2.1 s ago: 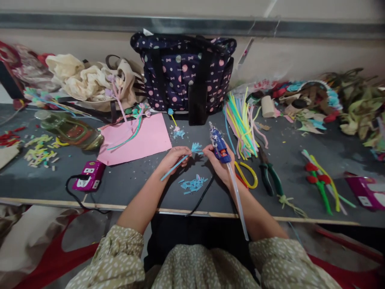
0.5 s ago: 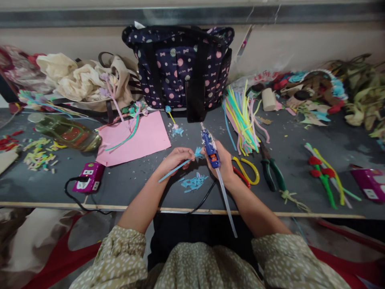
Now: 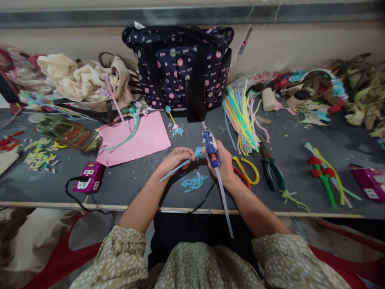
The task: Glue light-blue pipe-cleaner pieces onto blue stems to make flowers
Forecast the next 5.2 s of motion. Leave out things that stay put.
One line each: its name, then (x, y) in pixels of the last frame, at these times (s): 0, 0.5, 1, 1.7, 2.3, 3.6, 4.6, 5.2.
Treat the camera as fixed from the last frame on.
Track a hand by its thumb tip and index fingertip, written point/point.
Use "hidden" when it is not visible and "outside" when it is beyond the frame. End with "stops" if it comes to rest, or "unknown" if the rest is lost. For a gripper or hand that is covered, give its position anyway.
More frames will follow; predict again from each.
blue hot glue gun: (211, 148) (221, 145) (218, 145) (211, 148) (212, 147) (206, 152) stops
light-blue pipe-cleaner flower with stem: (187, 162) (187, 156) (182, 148) (179, 144) (176, 139) (180, 146) (182, 149) (185, 150)
left hand: (195, 157)/(193, 160) (193, 152)/(190, 154) (184, 141)/(180, 143) (181, 139)/(178, 142) (178, 142)/(177, 144) (182, 138)/(181, 141) (185, 141)/(183, 144) (188, 143)/(185, 146)
right hand: (207, 155)/(207, 153) (208, 147)/(210, 144) (206, 151)/(208, 148) (200, 156)/(203, 153) (201, 154)/(203, 150) (197, 160)/(198, 159) (195, 162)/(198, 161) (196, 161)/(197, 155)

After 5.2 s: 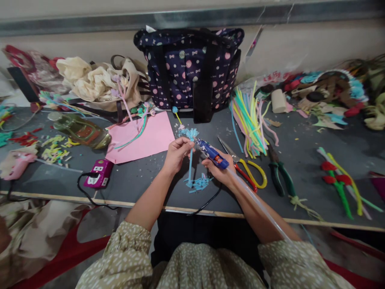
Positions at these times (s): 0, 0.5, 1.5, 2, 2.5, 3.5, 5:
blue hot glue gun: (212, 154) (212, 155) (211, 156) (209, 155) (210, 151) (202, 159) (204, 163)
light-blue pipe-cleaner flower with stem: (191, 150) (192, 150) (191, 149) (191, 149) (183, 144) (177, 142) (177, 142)
left hand: (194, 143)/(191, 146) (194, 143)/(191, 146) (193, 143)/(191, 146) (193, 142)/(191, 146) (184, 137)/(182, 140) (177, 133)/(175, 138) (178, 134)/(176, 138)
right hand: (202, 162)/(203, 156) (201, 162)/(204, 160) (200, 163)/(204, 159) (199, 163)/(203, 158) (202, 158)/(205, 157) (203, 168)/(204, 165) (207, 172)/(207, 169)

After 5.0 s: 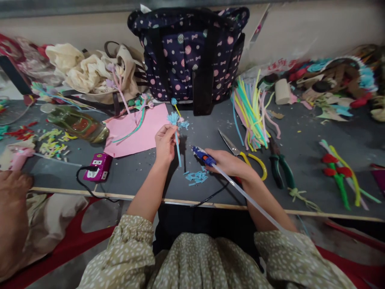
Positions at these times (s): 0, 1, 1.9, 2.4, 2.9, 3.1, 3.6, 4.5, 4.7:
blue hot glue gun: (204, 157) (220, 137) (226, 133) (225, 135) (219, 137) (219, 137) (218, 138) (227, 134) (224, 136)
light-blue pipe-cleaner flower with stem: (176, 135) (196, 149) (195, 149) (194, 155) (194, 156) (194, 157) (196, 157) (189, 143) (189, 142)
left hand: (177, 126)/(175, 131) (201, 143)/(196, 145) (201, 143)/(197, 146) (201, 150)/(199, 152) (201, 151)/(199, 153) (201, 151)/(199, 153) (201, 152)/(200, 154) (193, 136)/(190, 138) (192, 135)/(189, 137)
right hand: (206, 166)/(206, 162) (207, 146)/(213, 144) (212, 142)/(217, 142) (211, 143)/(216, 142) (210, 146)/(215, 143) (209, 146)/(215, 143) (208, 147)/(214, 143) (216, 141)/(213, 144) (214, 144)/(211, 147)

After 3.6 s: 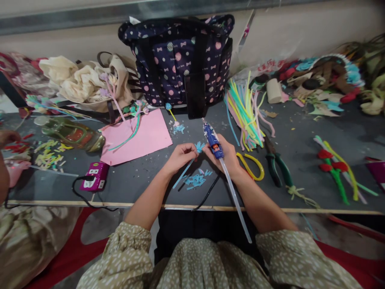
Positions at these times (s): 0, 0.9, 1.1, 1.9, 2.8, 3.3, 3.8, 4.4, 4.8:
blue hot glue gun: (212, 140) (220, 137) (218, 139) (207, 150) (208, 150) (206, 151) (205, 152) (212, 146) (200, 152)
light-blue pipe-cleaner flower with stem: (192, 161) (185, 147) (184, 147) (184, 145) (186, 146) (186, 146) (186, 146) (180, 143) (170, 139)
left hand: (197, 155)/(196, 157) (188, 140)/(185, 142) (187, 139)/(184, 141) (186, 138)/(183, 141) (188, 140)/(184, 142) (189, 141)/(184, 142) (188, 140)/(184, 142) (183, 137)/(178, 138) (171, 131)/(167, 137)
right hand: (204, 150)/(209, 146) (210, 145)/(208, 147) (208, 148)/(206, 150) (197, 159)/(199, 157) (197, 159)/(199, 154) (196, 160)/(198, 155) (195, 162)/(198, 156) (200, 154)/(204, 153) (199, 162)/(202, 158)

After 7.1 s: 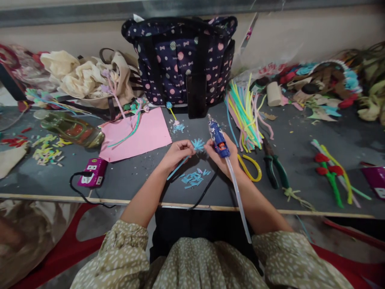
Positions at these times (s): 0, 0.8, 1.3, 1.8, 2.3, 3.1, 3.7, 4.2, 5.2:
blue hot glue gun: (218, 139) (214, 142) (234, 134) (222, 140) (215, 142) (223, 136) (197, 121) (210, 119) (187, 124)
light-blue pipe-cleaner flower with stem: (187, 157) (188, 159) (175, 143) (164, 135) (166, 138) (166, 131) (165, 138) (152, 140) (158, 141)
left hand: (195, 153)/(192, 152) (195, 156)/(194, 155) (181, 138)/(176, 139) (164, 128)/(165, 132) (167, 130)/(167, 132) (167, 125)/(168, 131) (166, 135)/(168, 143) (154, 141)/(155, 147) (159, 139)/(162, 146)
right hand: (206, 146)/(211, 145) (204, 150)/(210, 147) (222, 137)/(217, 143) (226, 141)/(207, 142) (212, 144)/(206, 149) (209, 141)/(211, 142) (176, 133)/(184, 132) (190, 127)/(197, 128) (168, 138)/(174, 136)

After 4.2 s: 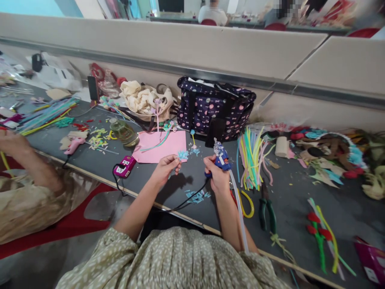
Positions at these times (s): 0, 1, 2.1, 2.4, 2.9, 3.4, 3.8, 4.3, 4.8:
blue hot glue gun: (221, 157) (205, 156) (221, 160) (211, 162) (216, 160) (237, 162) (241, 163) (239, 161) (238, 160)
light-blue pipe-cleaner flower with stem: (179, 159) (183, 161) (177, 161) (181, 164) (182, 164) (173, 160) (164, 156) (163, 154) (164, 153)
left hand: (180, 161)/(179, 163) (185, 161)/(184, 165) (177, 164)/(174, 165) (181, 165)/(179, 167) (180, 165)/(178, 167) (173, 162)/(171, 165) (164, 159)/(163, 162) (163, 157)/(162, 159) (165, 156)/(163, 158)
right hand: (206, 159)/(211, 160) (191, 162)/(194, 161) (206, 163)/(210, 162) (195, 166)/(200, 165) (201, 163)/(207, 164) (220, 161)/(226, 163) (225, 161)/(231, 163) stops

